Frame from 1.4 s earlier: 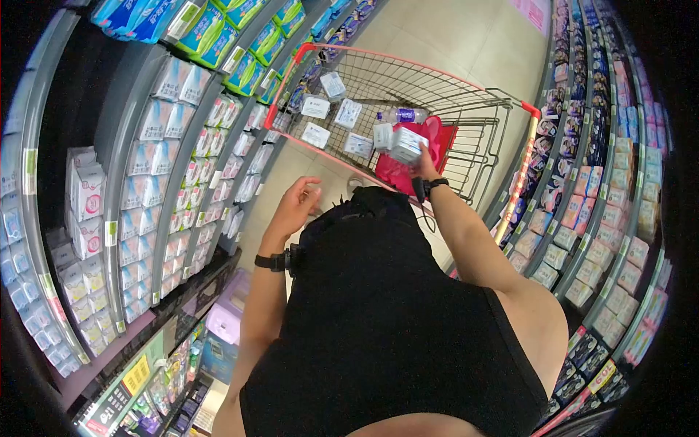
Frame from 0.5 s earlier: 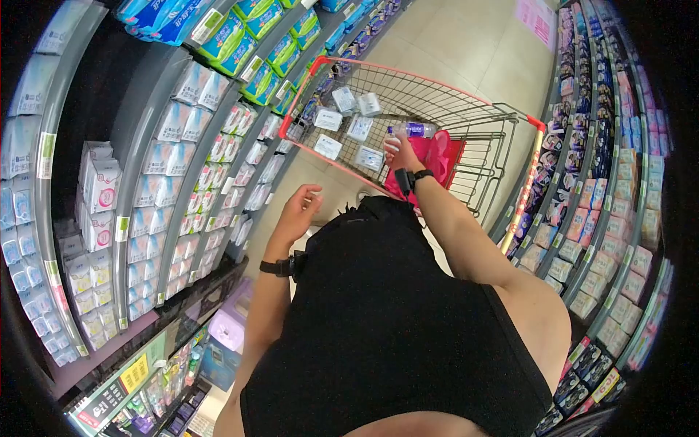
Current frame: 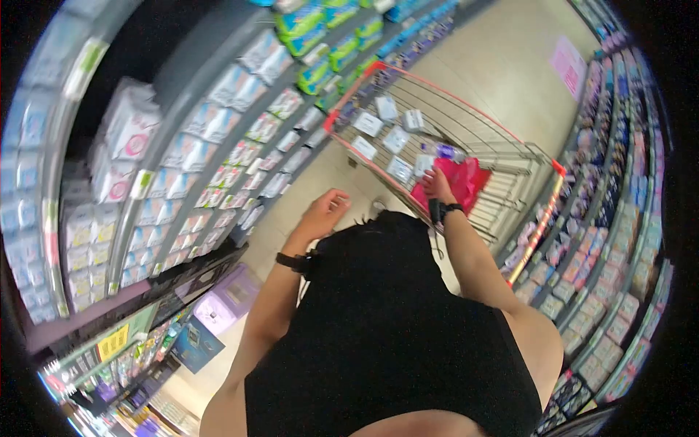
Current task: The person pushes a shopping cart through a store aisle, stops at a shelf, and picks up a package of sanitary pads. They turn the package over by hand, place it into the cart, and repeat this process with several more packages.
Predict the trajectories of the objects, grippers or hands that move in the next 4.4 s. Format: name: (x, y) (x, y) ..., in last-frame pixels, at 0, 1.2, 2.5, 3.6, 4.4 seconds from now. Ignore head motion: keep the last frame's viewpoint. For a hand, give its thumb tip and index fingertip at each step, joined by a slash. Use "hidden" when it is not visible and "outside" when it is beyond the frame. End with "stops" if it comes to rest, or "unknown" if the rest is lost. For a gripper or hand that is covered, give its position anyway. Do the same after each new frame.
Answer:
white and pink sanitary pad package: (132, 132) (130, 124) (204, 189) (260, 194) (416, 191)
left hand: (349, 205)/(347, 198) (200, 228)/(204, 223) (193, 242)/(164, 225) (268, 213)/(212, 195) (453, 245)/(422, 145)
right hand: (432, 165)/(424, 170) (118, 166)/(109, 149) (176, 168)/(175, 173) (255, 239)/(270, 165) (422, 230)/(461, 169)

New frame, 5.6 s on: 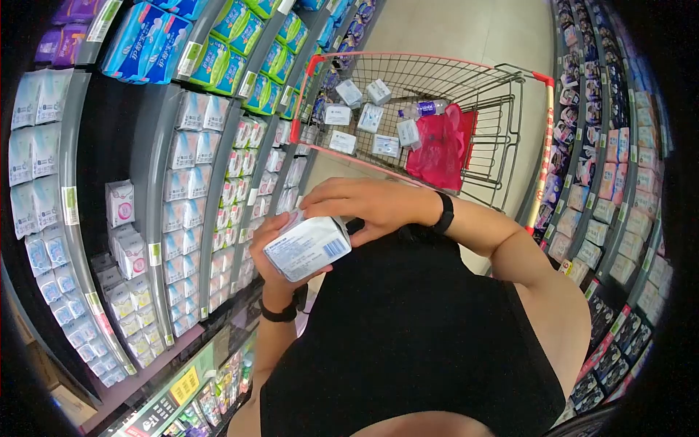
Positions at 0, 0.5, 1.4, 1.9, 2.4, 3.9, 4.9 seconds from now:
white and pink sanitary pad package: (308, 247) (322, 221) (331, 202) (331, 218) (323, 211) (416, 150) (378, 98)
left hand: (335, 267)/(276, 229) (329, 255)/(283, 233) (338, 258)/(286, 200) (337, 246)/(302, 215) (339, 242)/(296, 205) (350, 211)/(348, 190) (113, 427)/(108, 405)
right hand: (348, 245)/(310, 215) (342, 197)/(330, 197) (349, 188)/(341, 192) (349, 179)/(357, 215) (372, 228)/(330, 188) (430, 141)/(425, 143) (368, 131)/(377, 135)

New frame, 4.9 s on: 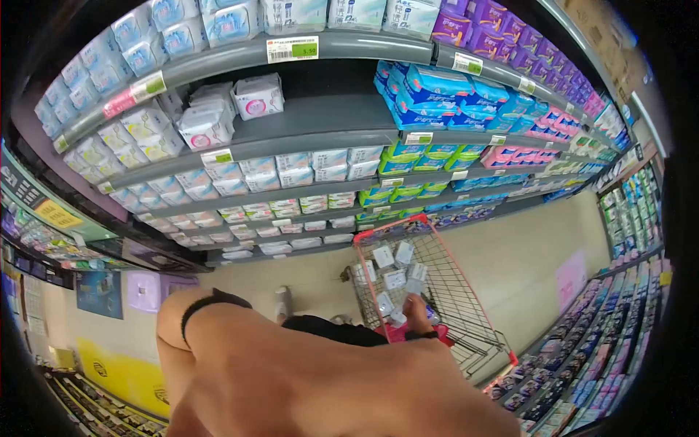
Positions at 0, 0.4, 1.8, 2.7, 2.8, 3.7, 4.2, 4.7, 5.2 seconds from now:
white and pink sanitary pad package: (259, 96) (259, 96) (295, 274) (315, 359) (320, 364) (357, 432) (310, 363) (251, 280) (215, 239)
left hand: (247, 423)/(375, 373) (79, 300)/(162, 314) (243, 271)/(263, 236) (299, 378)/(313, 336) (306, 389)/(320, 342) (340, 430)/(368, 415) (295, 364)/(305, 339) (230, 284)/(252, 250) (204, 257)/(207, 216)
right hand: (409, 295)/(411, 302) (371, 224)/(380, 234) (294, 276)/(310, 264) (341, 396)/(345, 360) (316, 399)/(352, 371) outside (297, 389)/(338, 380) (246, 309)/(279, 284) (221, 243)/(233, 228)

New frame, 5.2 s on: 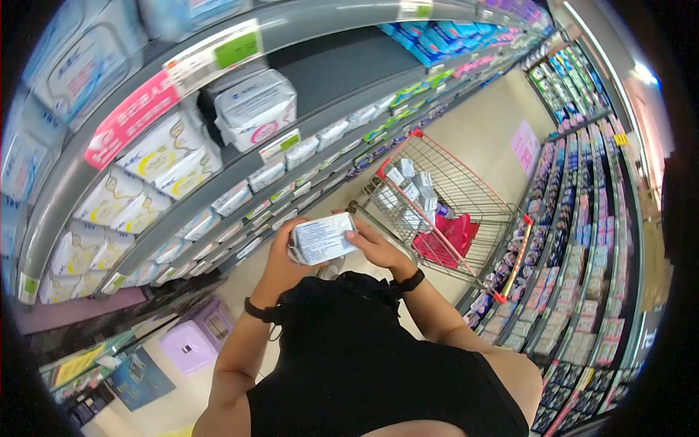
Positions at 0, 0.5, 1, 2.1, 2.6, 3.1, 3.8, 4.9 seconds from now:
white and pink sanitary pad package: (324, 238) (313, 220) (376, 202) (438, 217) (415, 179) hidden hidden hidden
white and pink sanitary pad package: hidden hidden hidden hidden hidden hidden (235, 73) (354, 54)
left hand: (329, 264)/(306, 219) (300, 234)/(278, 201) (380, 220)/(362, 172) (427, 181)/(421, 183) (407, 205)/(403, 210) (387, 214)/(385, 218) (279, 283)/(281, 280) (252, 304)/(255, 302)
right hand: (345, 236)/(334, 215) (337, 226)/(333, 189) (398, 198)/(382, 183) (445, 217)/(438, 220) (427, 194)/(418, 207) (419, 159)/(418, 167) (299, 40)/(309, 57) (391, 48)/(385, 55)

